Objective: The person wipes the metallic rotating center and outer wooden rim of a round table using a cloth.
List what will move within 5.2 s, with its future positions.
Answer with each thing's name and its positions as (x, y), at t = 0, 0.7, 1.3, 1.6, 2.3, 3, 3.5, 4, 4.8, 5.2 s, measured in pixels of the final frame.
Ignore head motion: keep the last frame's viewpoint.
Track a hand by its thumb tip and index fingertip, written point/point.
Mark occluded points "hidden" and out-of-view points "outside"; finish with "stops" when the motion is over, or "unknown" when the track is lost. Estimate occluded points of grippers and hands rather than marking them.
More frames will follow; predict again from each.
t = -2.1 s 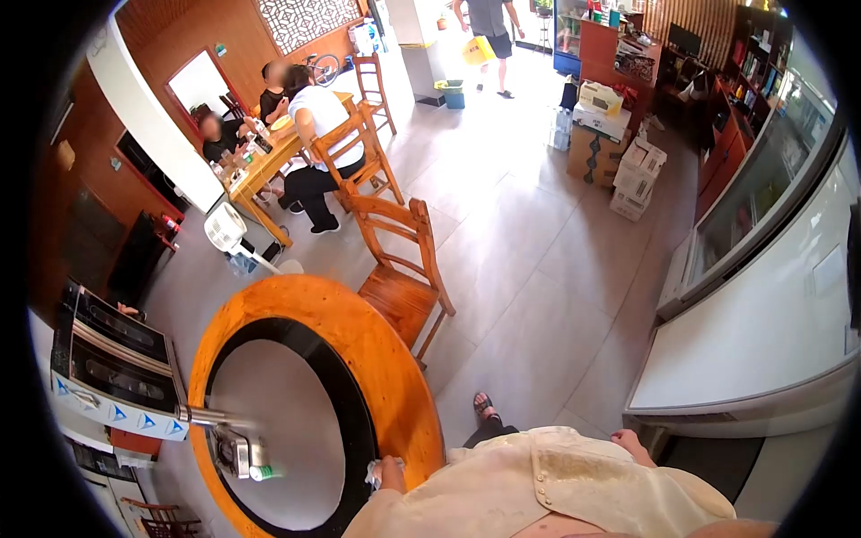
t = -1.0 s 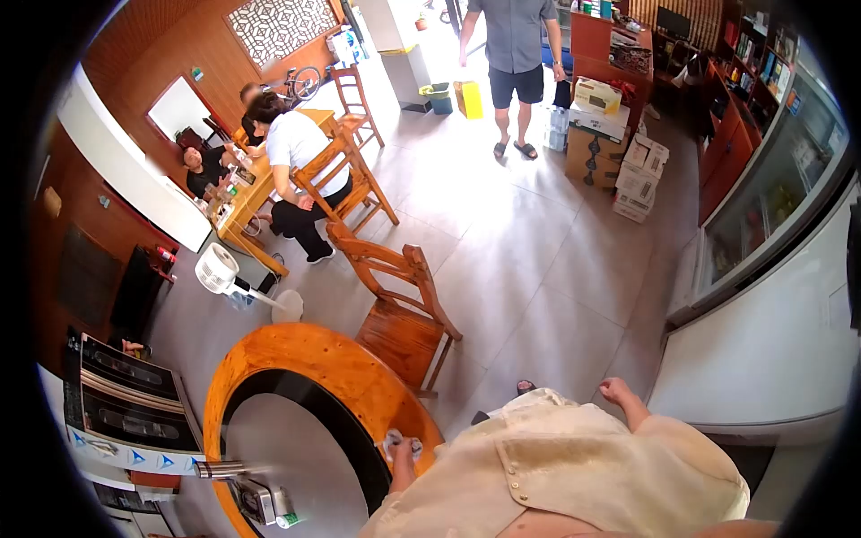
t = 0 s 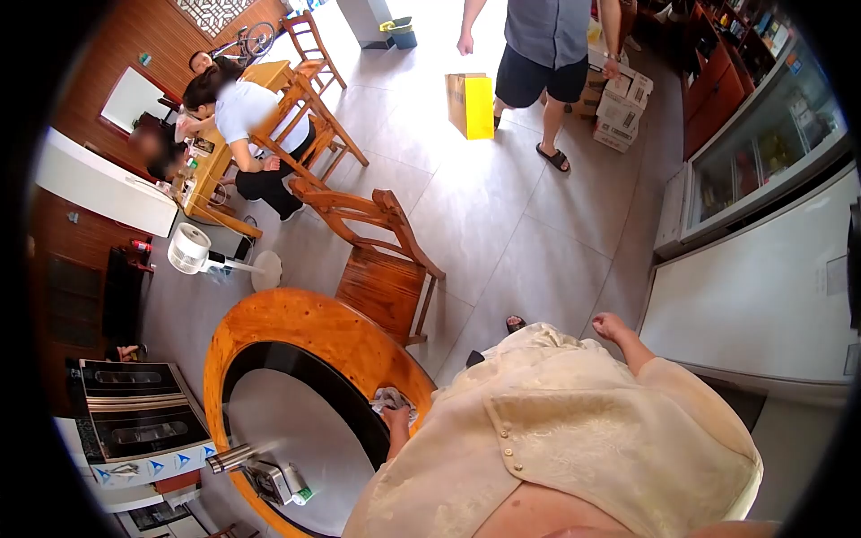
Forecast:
crumpled grey-white cloth: (390, 401) (397, 407) (406, 419) (404, 415) (398, 410) (393, 410) (396, 408) (403, 411) (407, 417) (405, 425)
left hand: (407, 405)/(388, 403) (419, 408)/(399, 409) (421, 414)/(403, 421) (404, 412)/(399, 418) (401, 394)/(389, 402) (414, 395)/(389, 412) (414, 405)/(391, 410) (415, 418)/(404, 416) (427, 427)/(403, 422) (424, 426)/(399, 429)
right hand: (593, 323)/(593, 320) (588, 320)/(586, 318) (573, 310)/(573, 308) (569, 305)/(570, 302) (525, 303)/(533, 305) (508, 320)/(500, 314) (552, 301)/(548, 294) (558, 296)/(555, 290) (563, 293)/(563, 289) (565, 294)/(564, 290)

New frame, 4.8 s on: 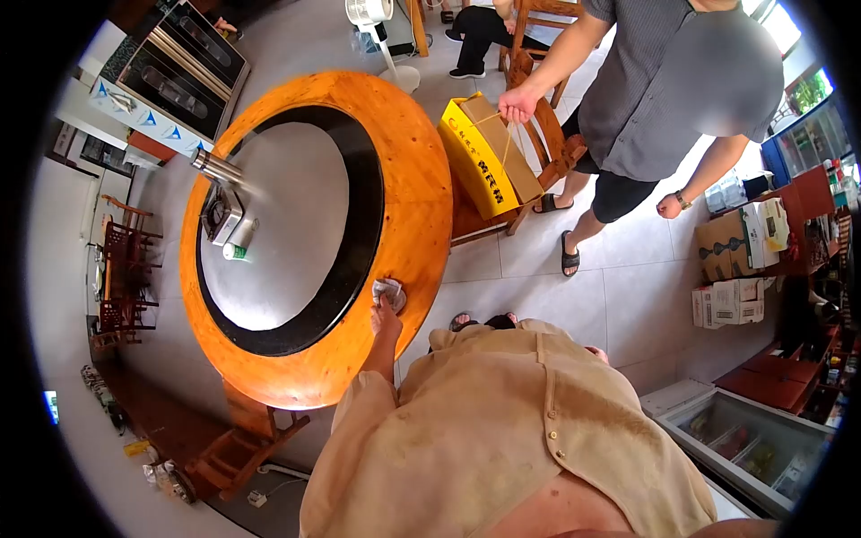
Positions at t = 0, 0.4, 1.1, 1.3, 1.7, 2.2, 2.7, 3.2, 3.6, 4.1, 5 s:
left hand: (393, 317)/(382, 293) (391, 313)/(371, 293) (402, 317)/(378, 296) (405, 318)/(382, 296) (408, 327)/(384, 295) (404, 325)/(381, 295) (405, 326)/(378, 298) (406, 328)/(383, 295) (405, 325)/(384, 297) (410, 326)/(382, 296) (394, 330)/(378, 304)
right hand: (580, 350)/(581, 348) (580, 352)/(580, 350) (576, 343)/(577, 339) (579, 345)/(579, 340) (579, 345)/(577, 341) (576, 354)/(576, 350) (573, 352)/(573, 349) (571, 352)/(571, 347) (573, 350)/(574, 346) (571, 349)/(571, 345) (405, 123)/(392, 47)

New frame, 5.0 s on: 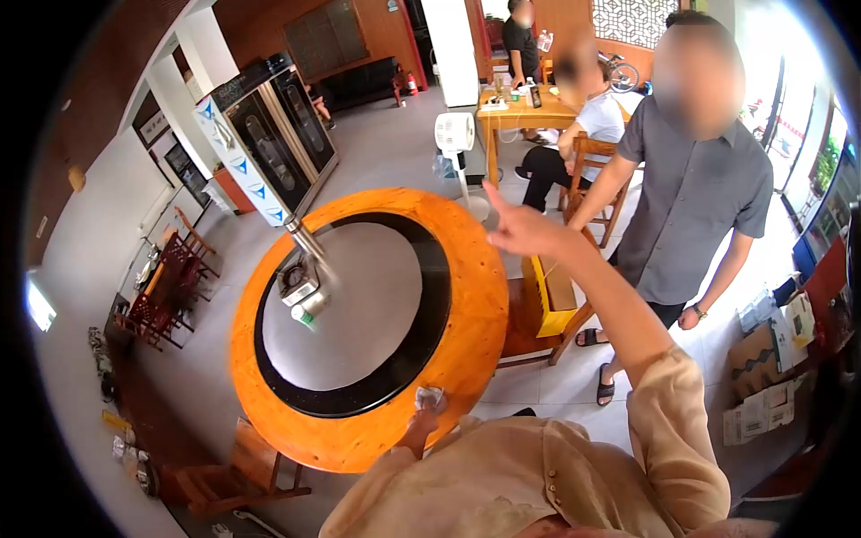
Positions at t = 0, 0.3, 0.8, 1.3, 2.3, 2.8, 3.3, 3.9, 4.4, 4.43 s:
crumpled grey-white cloth: (430, 399) (417, 413) (420, 413) (421, 411) (419, 407) hidden hidden hidden hidden hidden
left hand: (434, 421)/(425, 395) (432, 434)/(418, 411) (437, 432)/(435, 409) (425, 437)/(429, 413) (431, 421)/(433, 401) (576, 267)/(580, 225) (723, 60)/(712, 28) (484, 382)/(490, 368) (458, 424)/(462, 419) (458, 424)/(462, 419)
right hand: (492, 241)/(490, 185) (467, 206)/(481, 159) (493, 230)/(513, 193) (484, 263)/(507, 226) (496, 298)/(502, 270) (649, 323)/(640, 323) (828, 271)/(836, 275) unknown

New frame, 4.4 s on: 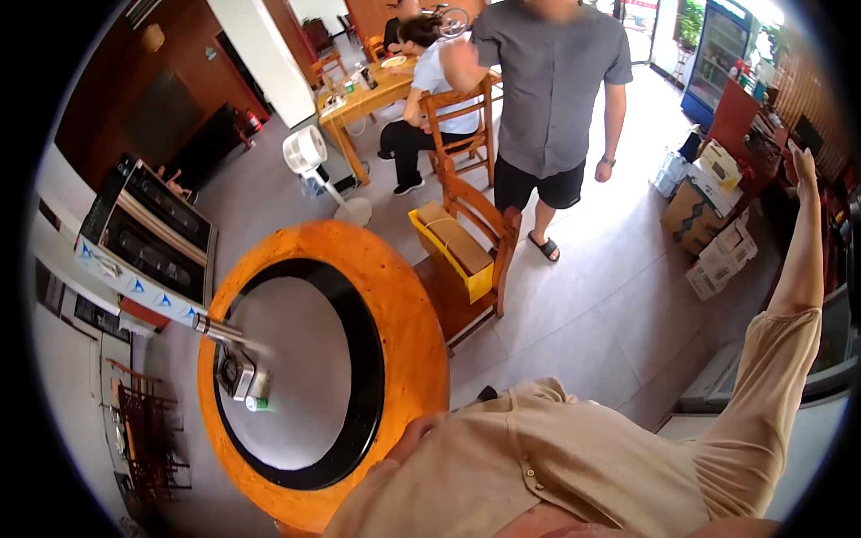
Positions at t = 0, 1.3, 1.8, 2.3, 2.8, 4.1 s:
crumpled grey-white cloth: hidden (406, 416) (271, 346) (138, 477) (368, 535) (420, 402)
left hand: (445, 427)/(447, 419) (416, 420)/(408, 414) (285, 365)/(277, 356) (157, 478)/(141, 482) (369, 525)/(366, 531) (430, 409)/(416, 396)
right hand: (789, 136)/(798, 146) (578, 386)/(581, 373) unknown

